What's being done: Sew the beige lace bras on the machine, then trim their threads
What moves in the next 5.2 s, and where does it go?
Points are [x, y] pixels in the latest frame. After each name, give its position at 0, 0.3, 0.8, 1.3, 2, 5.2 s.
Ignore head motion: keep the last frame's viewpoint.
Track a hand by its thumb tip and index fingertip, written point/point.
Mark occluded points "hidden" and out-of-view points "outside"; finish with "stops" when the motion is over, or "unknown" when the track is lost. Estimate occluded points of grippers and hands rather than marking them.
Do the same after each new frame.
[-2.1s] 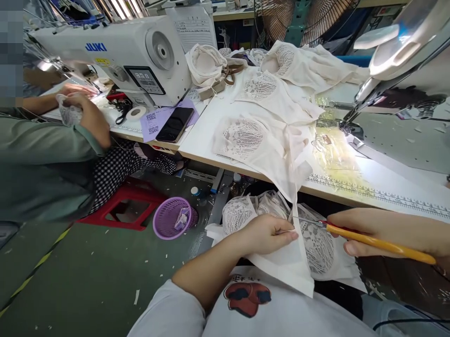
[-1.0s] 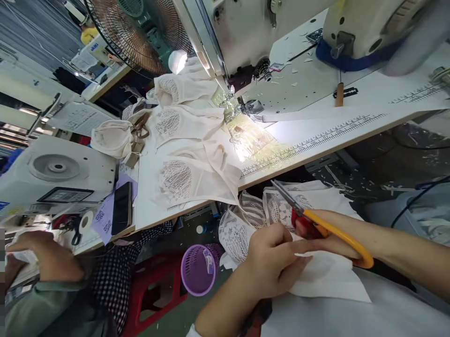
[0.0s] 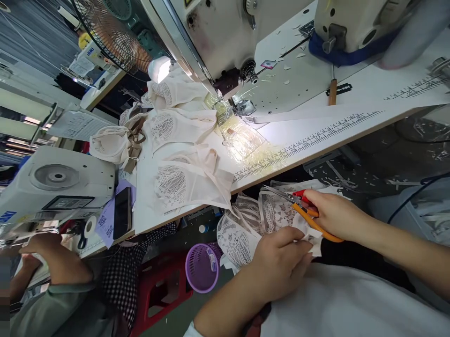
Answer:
orange and red handled scissors: [304, 209] [332, 218] [328, 236] [324, 230] [318, 222] [351, 248]
beige lace bra piece: [304, 234] [297, 235] [292, 242] [293, 244] [283, 239] [294, 244]
left hand: [310, 254]/[316, 250] [289, 230]/[291, 242] [285, 230]/[282, 235] [287, 230]/[282, 237] [272, 224]/[269, 234] [293, 227]/[285, 229]
right hand: [308, 217]/[311, 212] [318, 247]/[316, 227] [312, 239]/[314, 238] unknown

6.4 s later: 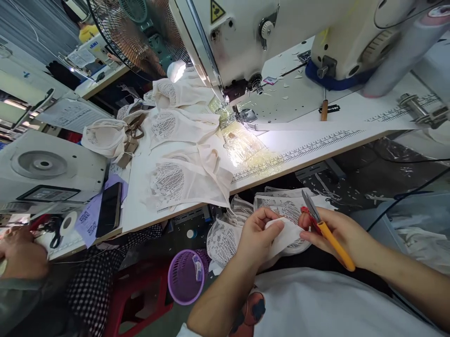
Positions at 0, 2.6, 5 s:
orange and red handled scissors: [322, 226] [344, 199] [370, 249]
beige lace bra piece: [285, 237] [293, 226] [308, 232]
left hand: [289, 223]/[276, 224] [288, 212]/[290, 218] [314, 211]/[305, 214]
right hand: [299, 234]/[308, 234] [313, 204]/[315, 215] [341, 265]/[330, 233]

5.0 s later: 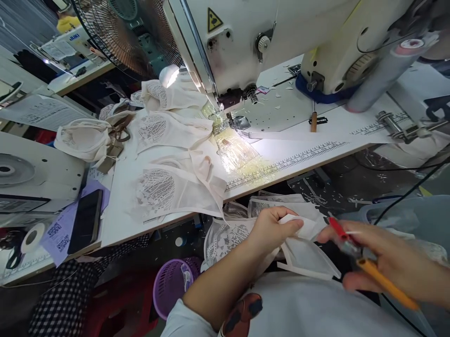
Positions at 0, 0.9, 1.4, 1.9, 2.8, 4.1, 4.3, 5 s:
orange and red handled scissors: [361, 259] hidden hidden [265, 214] hidden [275, 236] [275, 232] [322, 230]
beige lace bra piece: [302, 242] [273, 260] [279, 236] [285, 211] stops
beige lace bra piece: [177, 188] [177, 188] [177, 188] [185, 187] [225, 251] [257, 286] [257, 291] [298, 254]
beige lace bra piece: [170, 131] [170, 131] [170, 131] [170, 131] [189, 178] [189, 190] stops
beige lace bra piece: [169, 97] [169, 97] [169, 97] [169, 97] [166, 110] [181, 126] stops
left hand: [308, 222]/[300, 224] [205, 278]/[204, 278] [237, 267]/[242, 243] [136, 182]/[134, 180] [137, 287]/[140, 296] [246, 260]/[249, 274] [246, 263]/[252, 276] [286, 238]/[282, 240]

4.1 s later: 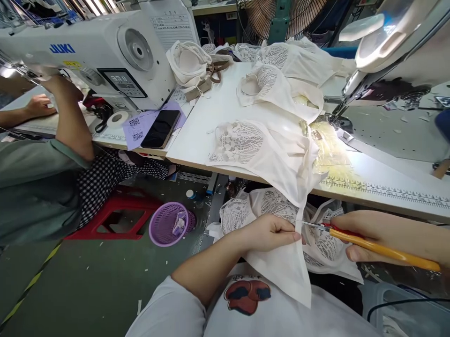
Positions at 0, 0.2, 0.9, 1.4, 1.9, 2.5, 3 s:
orange and red handled scissors: [348, 238] [355, 233] [397, 264] [402, 263] [386, 264] [412, 275] [398, 270]
beige lace bra piece: [283, 265] [286, 269] [339, 267] [342, 265] [337, 268] [327, 254] [323, 253]
left hand: [299, 238]/[295, 250] [307, 240]/[303, 254] [353, 246]/[350, 245] [356, 239]/[353, 241] [358, 251]/[357, 255] [352, 237]/[336, 230] [354, 237]/[331, 236]
right hand: [341, 255]/[350, 245] [343, 245]/[347, 247] [363, 254]/[374, 259] [372, 255]/[381, 257] [364, 270]/[360, 258] [378, 260]/[375, 262] [367, 261]/[368, 260]

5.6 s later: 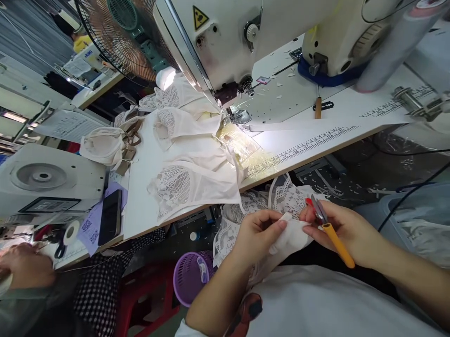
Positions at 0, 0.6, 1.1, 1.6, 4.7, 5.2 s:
orange and red handled scissors: [328, 228] [333, 220] [342, 213] [344, 209] [351, 238] [345, 235]
beige lace bra piece: [287, 240] [302, 243] [286, 241] [287, 244] [295, 247] [289, 245]
left hand: [292, 223]/[288, 225] [304, 229]/[307, 235] [273, 234]/[277, 232] [272, 231]/[278, 237] [295, 228]/[293, 239] [300, 231]/[292, 233]
right hand: [301, 230]/[308, 226] [307, 233]/[311, 223] [313, 219]/[324, 217] [316, 217]/[326, 217] [334, 252]/[368, 247] [332, 253]/[353, 242]

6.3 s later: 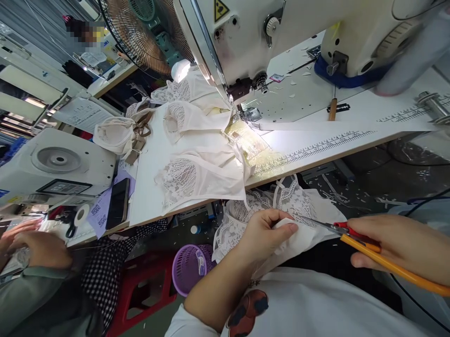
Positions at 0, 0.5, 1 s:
beige lace bra piece: [297, 241] [296, 242] [284, 250]
right hand: [342, 254]/[364, 252] [321, 244]/[329, 234] unknown

